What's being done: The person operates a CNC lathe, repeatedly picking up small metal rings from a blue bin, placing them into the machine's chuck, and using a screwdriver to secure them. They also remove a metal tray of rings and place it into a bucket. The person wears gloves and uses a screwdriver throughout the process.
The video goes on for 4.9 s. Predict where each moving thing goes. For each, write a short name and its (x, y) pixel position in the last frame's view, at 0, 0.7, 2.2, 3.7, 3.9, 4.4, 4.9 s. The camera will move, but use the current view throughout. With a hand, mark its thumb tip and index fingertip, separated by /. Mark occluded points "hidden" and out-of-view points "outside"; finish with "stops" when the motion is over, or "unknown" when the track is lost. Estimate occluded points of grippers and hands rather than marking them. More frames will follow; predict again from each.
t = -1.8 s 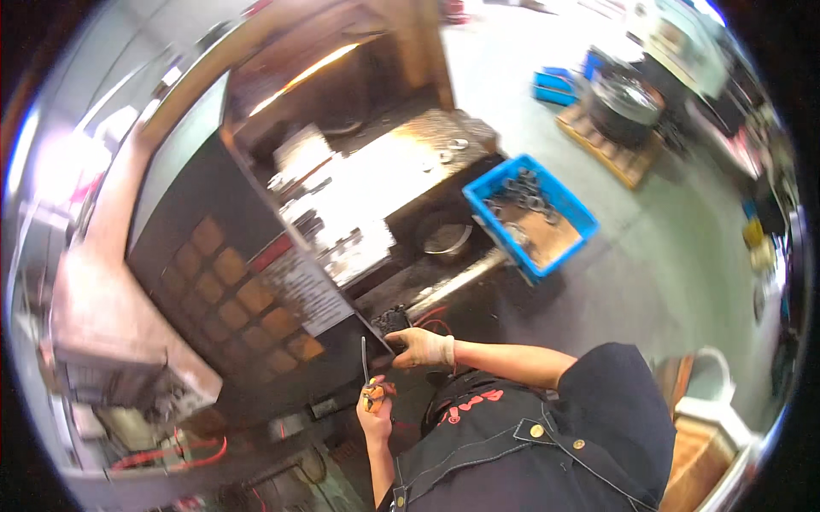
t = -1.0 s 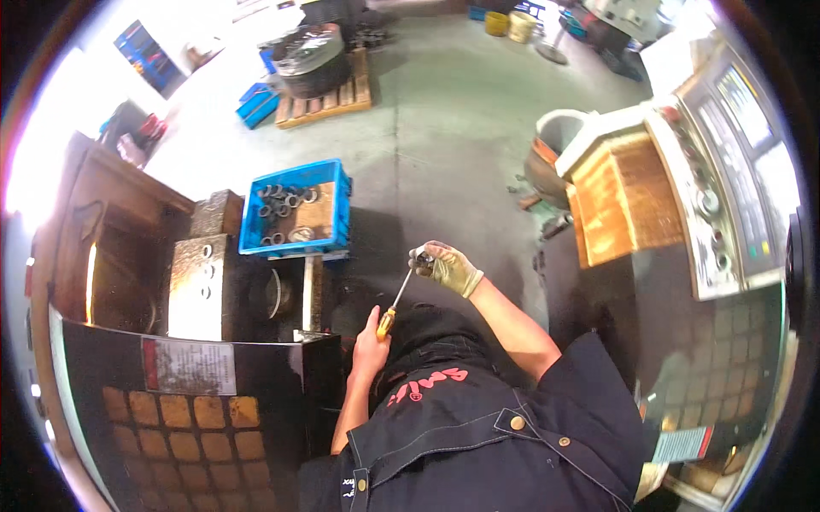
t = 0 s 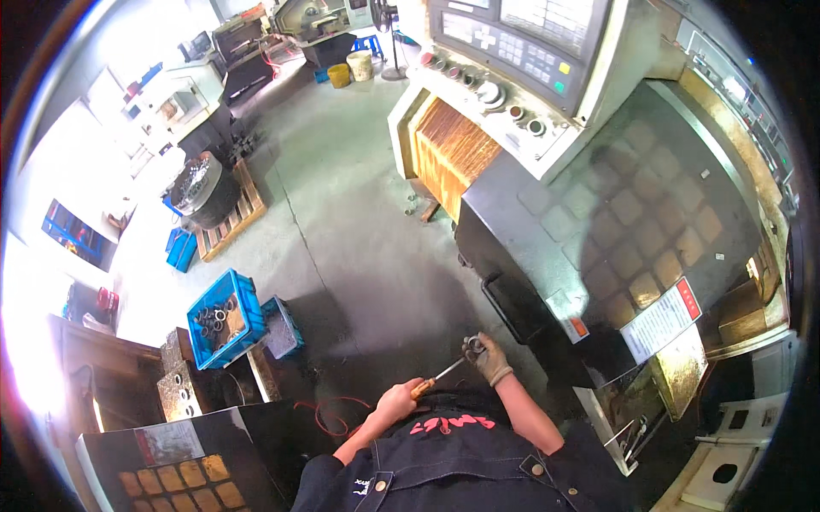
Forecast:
orange-handled screwdriver-like air gun: (428, 383) (449, 337) (401, 295) (650, 233) (649, 230) (649, 229) (605, 231)
gray sliding lathe door with grid window: (615, 230) (615, 230) (559, 174) (631, 128) stops
small metal ring: (474, 346) (530, 401) hidden (606, 280) (606, 293) (606, 296) (636, 229)
left hand: (414, 400)/(421, 381) (436, 343)/(448, 335) (398, 308)/(406, 302) (641, 235)/(637, 231) (643, 235)/(637, 230) (640, 232)/(635, 227) (602, 242)/(598, 234)
right hand: (481, 335)/(478, 342) (542, 398)/(540, 400) (539, 266)/(539, 264) (592, 282)/(587, 278) (591, 295)/(586, 292) (589, 298)/(587, 295) (630, 226)/(627, 227)

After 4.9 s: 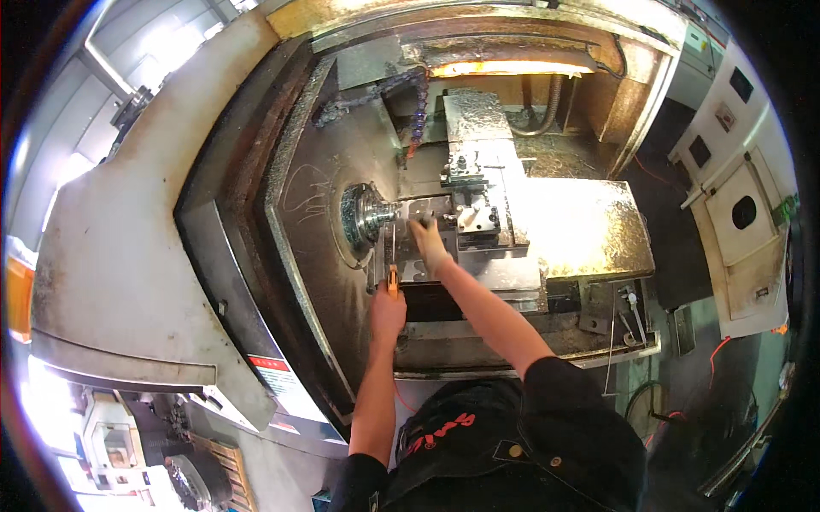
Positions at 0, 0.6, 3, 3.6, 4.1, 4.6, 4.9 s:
orange-handled screwdriver-like air gun: (393, 273) (387, 270) (246, 424) (246, 429) (264, 430) outside outside
gray sliding lathe door with grid window: (237, 294) (237, 294) (237, 294) (237, 294) (278, 412) (334, 429) (332, 433)
small metal ring: (420, 220) (405, 210) (403, 205) (378, 227) hidden hidden hidden
small metal ring: (395, 211) hidden hidden hidden (373, 417) (503, 410) hidden
left hand: (401, 288)/(392, 282) (387, 290)/(383, 286) (239, 428)/(237, 416) (247, 435)/(241, 418) (277, 430)/(261, 412) outside outside
right hand: (414, 222)/(414, 220) (405, 210)/(404, 203) (407, 206)/(409, 194) (383, 281)/(378, 268) (358, 405)/(356, 400) (496, 388)/(489, 379) (533, 396)/(527, 396)

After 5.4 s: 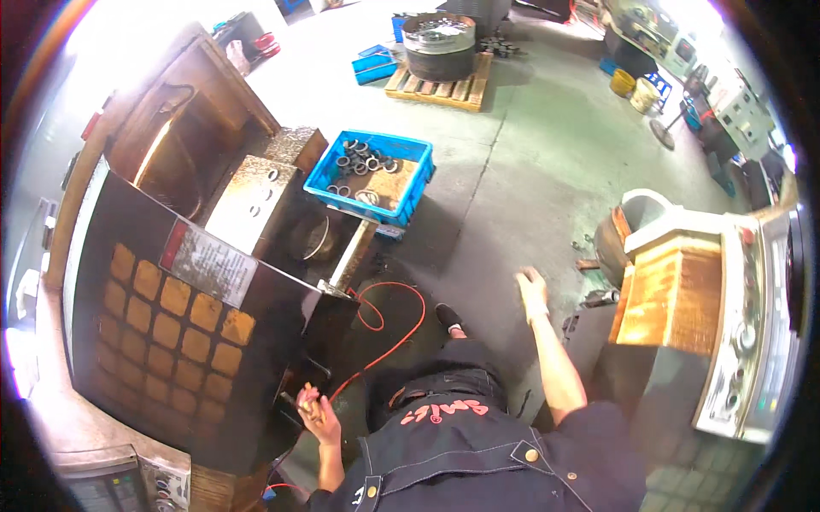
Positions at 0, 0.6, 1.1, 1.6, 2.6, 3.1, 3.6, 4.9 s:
orange-handled screwdriver-like air gun: (307, 408) (323, 412) (322, 404) (321, 396) stops
dark sliding lathe door with amber grid window: (173, 333) (174, 334) (173, 333) (198, 412) stops
gray work glove: (368, 197) (365, 202) (359, 188) (368, 354) (360, 419) (356, 421) (375, 417) (365, 419)
left hand: (322, 399)/(307, 391) (342, 404)/(316, 408) (343, 397)/(314, 401) (366, 422)/(348, 420) (377, 419)/(370, 416) (360, 419)/(349, 409) (375, 420)/(372, 405) (364, 426)/(357, 412)
right hand: (520, 274)/(518, 269) (364, 200)/(373, 198) (368, 187)/(365, 187) (381, 349)/(374, 340) (374, 426)/(369, 419) (395, 426)/(388, 419) (399, 416)/(398, 405) (387, 416)/(386, 407)

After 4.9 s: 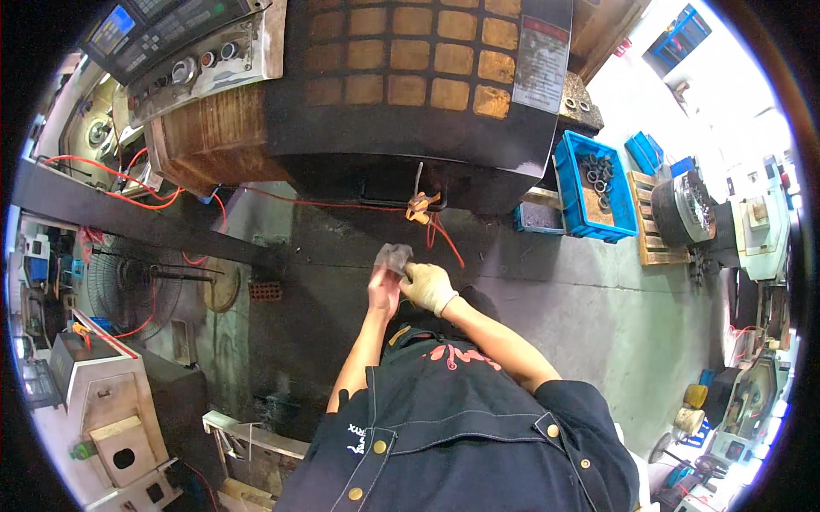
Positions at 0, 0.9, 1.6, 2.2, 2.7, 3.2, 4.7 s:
gray work glove: (393, 260) (377, 256) (369, 247) (383, 257) (382, 261) (387, 249) (364, 242)
left hand: (380, 261)/(391, 249) (382, 258)/(378, 246) (381, 253)/(381, 242) (386, 261)/(394, 252) (395, 260)/(397, 257) (371, 239)/(399, 228) (351, 222)/(366, 206)
right hand: (404, 280)/(409, 276) (397, 281)/(404, 277) (401, 268)/(411, 265) (395, 265)/(400, 260) (395, 276)/(396, 270) (386, 277)/(389, 272) (382, 291)/(387, 287)

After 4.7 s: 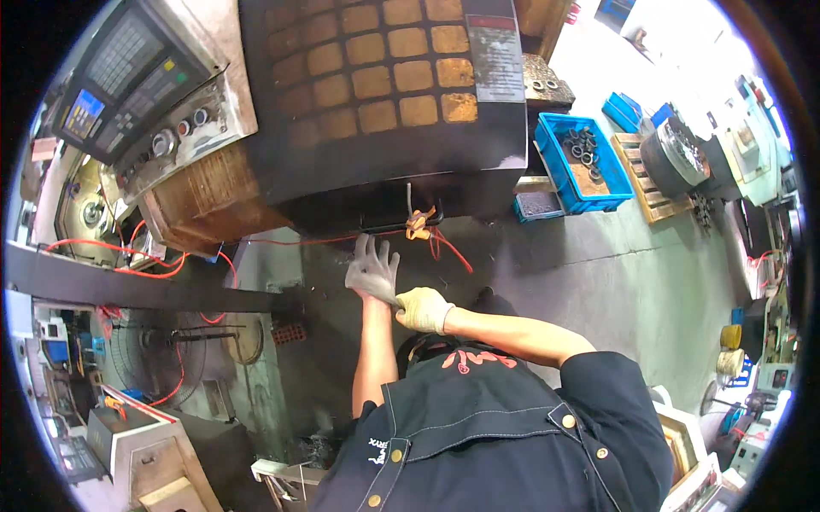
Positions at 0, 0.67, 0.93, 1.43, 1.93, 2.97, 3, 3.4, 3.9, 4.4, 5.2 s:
orange-handled screwdriver-like air gun: (416, 223) (403, 221) (389, 257) (373, 285) (352, 289) (394, 179) (394, 163) (370, 111) (357, 123) (353, 123) (337, 143)
dark sliding lathe door with amber grid window: (382, 92) (382, 92) (382, 92) (382, 92) (386, 70) (276, 36) stops
small metal ring: hidden hidden hidden (554, 199) (524, 145) hidden hidden hidden hidden hidden (383, 107)
left hand: (356, 255)/(367, 237) (412, 253)/(390, 227) (405, 263)/(401, 242) (375, 284)/(374, 276) (346, 282)/(351, 277) (409, 175)/(392, 162) (408, 164)/(391, 151) (380, 116)/(372, 121) (370, 127)/(362, 136) (367, 125)/(358, 130) (352, 139)/(342, 143)
right hand: (400, 314)/(404, 310) (399, 228)/(400, 227) (400, 252)/(394, 250) (553, 195)/(543, 186) (511, 153)/(510, 138) (401, 191)/(386, 190) (408, 190)/(395, 191) (457, 201)/(444, 206) (427, 175)/(429, 182) (435, 218)/(424, 218) (380, 125)/(374, 129)

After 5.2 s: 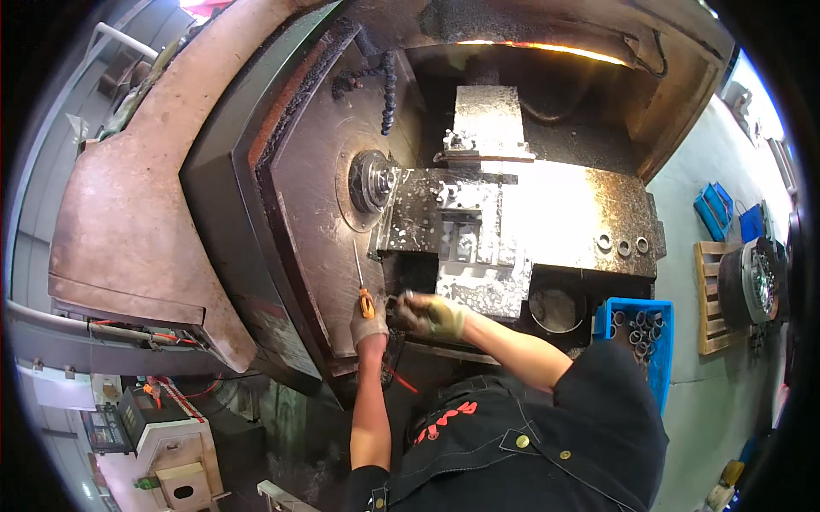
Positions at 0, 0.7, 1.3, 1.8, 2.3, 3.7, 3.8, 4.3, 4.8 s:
orange-handled screwdriver-like air gun: (365, 298) (383, 271) (383, 261) (383, 277) (390, 296) (397, 276) (395, 260) (405, 204) (397, 220)
small metal ring: (407, 301) (413, 164) (389, 184) stops
small metal ring: (388, 182) (395, 179) (401, 200) (394, 214) (413, 260) hidden hidden hidden hidden
small metal ring: hidden hidden hidden hidden hidden hidden (634, 320) (575, 287) (467, 290)
left hand: (380, 303)/(371, 297) (389, 284)/(381, 283) (387, 281)/(380, 276) (393, 291)/(387, 285) (400, 308)/(394, 298) (407, 290)/(399, 285) (403, 275)/(395, 272) (401, 222)/(395, 223) (399, 238)/(393, 238)
right hand: (411, 294)/(402, 301) (392, 176)/(404, 169) (400, 186)/(394, 188) (394, 201)/(391, 203) (413, 262)/(409, 258) (644, 318)/(644, 320) (647, 307)/(643, 306) (588, 292)/(582, 290) (480, 290)/(471, 289)

